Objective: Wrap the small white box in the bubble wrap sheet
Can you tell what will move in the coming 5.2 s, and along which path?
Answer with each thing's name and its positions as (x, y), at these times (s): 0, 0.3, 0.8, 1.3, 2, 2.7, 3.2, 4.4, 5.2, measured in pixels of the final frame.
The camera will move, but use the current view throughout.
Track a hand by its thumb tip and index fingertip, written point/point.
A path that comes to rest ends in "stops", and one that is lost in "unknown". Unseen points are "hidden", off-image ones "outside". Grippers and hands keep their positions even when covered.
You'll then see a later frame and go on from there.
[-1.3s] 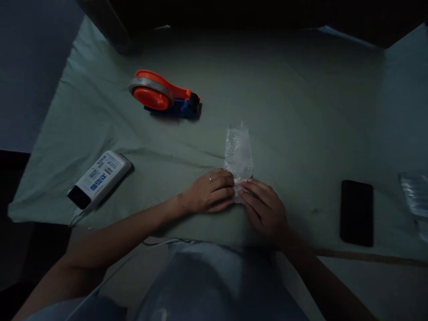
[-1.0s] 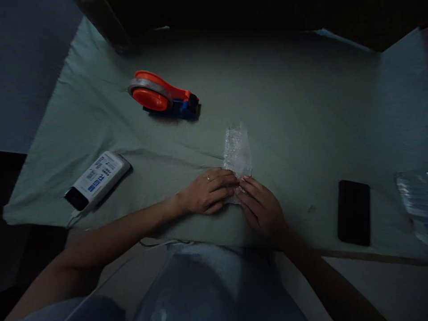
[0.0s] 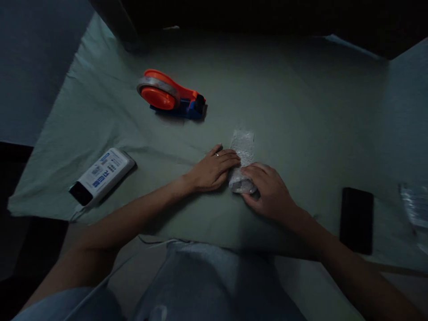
small white box with red logo: (245, 185) (244, 170) (244, 160) (246, 145) (243, 125) (249, 159) (240, 173) (238, 180) (237, 174)
clear bubble wrap sheet: (243, 162) (243, 159) (244, 152) (246, 144) (242, 124) (245, 155) (238, 172) (239, 177) (238, 172)
left hand: (229, 171)/(243, 163) (241, 184)/(245, 155) (242, 154)/(238, 149) (239, 157)/(244, 145) (233, 136)/(238, 116) (244, 163)/(238, 137) (239, 163)/(238, 160) (243, 191)/(232, 157) (245, 182)/(235, 166)
right hand: (244, 189)/(239, 172) (242, 180)/(239, 166) (242, 166)/(243, 148) (245, 147)/(243, 134) (247, 115)/(244, 111) (255, 141)/(244, 152) (249, 182)/(252, 159) (261, 171)/(259, 174) (248, 177)/(252, 167)

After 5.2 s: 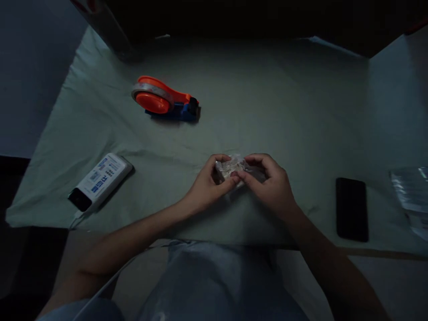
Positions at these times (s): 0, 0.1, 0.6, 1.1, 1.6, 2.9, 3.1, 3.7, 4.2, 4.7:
small white box with red logo: (233, 170) (232, 177) (240, 183) (236, 184) (232, 176) (232, 176) (232, 176) (248, 168) (294, 167) (232, 169)
clear bubble wrap sheet: (233, 169) (233, 174) (243, 172) (244, 156) (237, 150) (234, 153) (232, 151) (230, 159) stops
left hand: (240, 177)/(230, 163) (240, 180)/(231, 166) (239, 191)/(234, 160) (236, 195)/(238, 171) (220, 172)/(224, 159) (223, 158)/(227, 144) (217, 181)/(221, 171) (225, 201)/(240, 196) (233, 209)/(246, 194) (222, 201)/(227, 180)
right hand: (242, 171)/(246, 162) (244, 169)/(243, 172) (259, 149)/(259, 159) (250, 110)/(253, 120) (241, 150)/(248, 123) (243, 153)/(242, 138) (248, 180)/(239, 158) (246, 178)/(253, 161) (282, 180)/(299, 159) (246, 200)/(243, 180)

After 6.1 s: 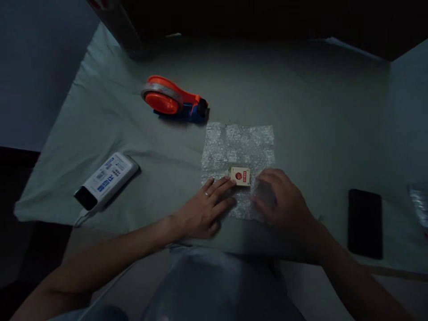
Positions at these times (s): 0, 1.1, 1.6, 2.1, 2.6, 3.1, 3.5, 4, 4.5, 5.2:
clear bubble wrap sheet: (238, 163) (240, 156) (238, 154) (238, 154) (238, 155) (239, 156) (240, 155) (245, 162) (247, 156) (252, 157)
left hand: (215, 219)/(234, 202) (225, 173)/(222, 180) (212, 169)/(204, 169) (214, 181)/(210, 174) (213, 174)/(212, 167) (216, 175)/(208, 178) (221, 172)/(215, 171) (231, 168)/(230, 163) (231, 174)/(234, 172) (237, 185)/(239, 182)
right hand: (247, 201)/(249, 179) (262, 193)/(254, 186) (237, 194)/(231, 178) (237, 193)/(232, 179) (238, 192)/(232, 179) (237, 192)/(230, 179) (233, 192)/(227, 177) (240, 194)/(235, 179) (245, 182)/(238, 179) (275, 181)/(283, 169)

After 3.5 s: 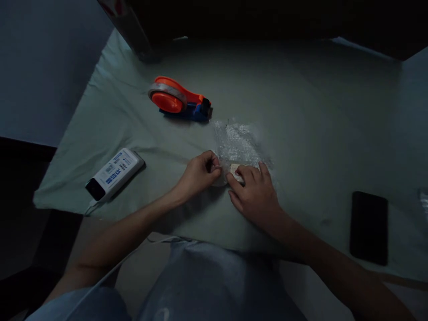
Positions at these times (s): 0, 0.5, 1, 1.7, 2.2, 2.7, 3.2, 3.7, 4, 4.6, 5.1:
clear bubble wrap sheet: (241, 152) (245, 160) (247, 154) (253, 155) (246, 155) (241, 151) (241, 154) (240, 151) (240, 151) (242, 153) (239, 149)
left hand: (222, 169)/(216, 169) (231, 165)/(231, 161) (232, 171)/(235, 170) (237, 182)/(240, 180) (240, 182)/(244, 178) (238, 182)/(240, 179) (235, 186)/(242, 180) (231, 180)/(240, 177) (234, 180)/(241, 175) (234, 159)/(244, 152) (239, 183)/(241, 170)
right hand: (233, 189)/(228, 175) (240, 191)/(235, 176) (245, 179)/(238, 176) (276, 180)/(285, 169) (255, 171)/(261, 178) (249, 176)/(241, 168) (259, 176)/(250, 169) (247, 188)/(240, 172) (249, 186)/(239, 171) (247, 186)/(239, 171) (245, 181)/(238, 167)

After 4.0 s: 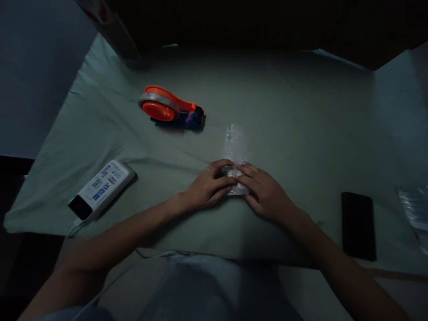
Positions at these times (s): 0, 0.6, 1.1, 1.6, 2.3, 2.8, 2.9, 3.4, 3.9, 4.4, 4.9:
small white box with red logo: hidden (238, 183) (237, 183) (238, 171) (242, 182) (242, 182) (243, 182) (242, 181) (240, 172) (241, 161) (239, 151)
clear bubble wrap sheet: (235, 159) (237, 161) (234, 157) (237, 155) (240, 173) (240, 176) (240, 176) (237, 173) (238, 166) (240, 159) (239, 150)
left hand: (230, 188)/(237, 183) (229, 167)/(239, 159) (236, 192)/(237, 178) (236, 162)/(234, 162) (225, 181)/(236, 173) (231, 156)/(232, 152) (229, 155)/(229, 153) (223, 152)/(226, 145) (239, 184)/(239, 165) (234, 173)/(240, 161) (233, 154)/(237, 143)
right hand: (246, 193)/(235, 179) (244, 193)/(235, 179) (241, 189)/(234, 175) (236, 179)/(235, 160) (242, 193)/(237, 174) (243, 193)/(238, 172) (243, 193)/(237, 172) (241, 191)/(236, 173) (241, 173)/(235, 159) (243, 161)/(235, 152) (241, 152)/(236, 140)

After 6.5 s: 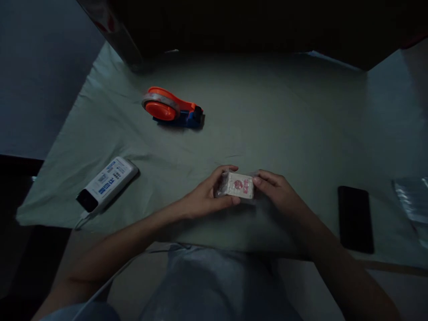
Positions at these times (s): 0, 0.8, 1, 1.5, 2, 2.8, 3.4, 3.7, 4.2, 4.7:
small white box with red logo: (239, 185) (232, 182) (233, 185) (231, 184) (231, 185) (231, 189) (231, 189) (225, 185) (226, 185) (230, 191)
clear bubble wrap sheet: (237, 185) (231, 179) (232, 181) (231, 182) (230, 184) (231, 187) (232, 187) (234, 182) (233, 182) (231, 187)
left hand: (239, 200)/(239, 170) (240, 191)/(227, 160) (238, 194)/(228, 158) (238, 192)/(233, 170) (237, 192)/(233, 170) (238, 197)/(234, 176) (235, 195)/(234, 176) (235, 191)/(226, 172) (236, 192)/(226, 171) (235, 199)/(233, 177)
right hand: (251, 178)/(251, 186) (244, 188)/(242, 176) (241, 188)/(239, 182) (242, 187)/(240, 188) (241, 188)/(240, 190) (244, 191)/(245, 197) (250, 187)/(249, 191) (260, 174)/(256, 176) (242, 189)/(243, 180) (244, 183)/(241, 184)

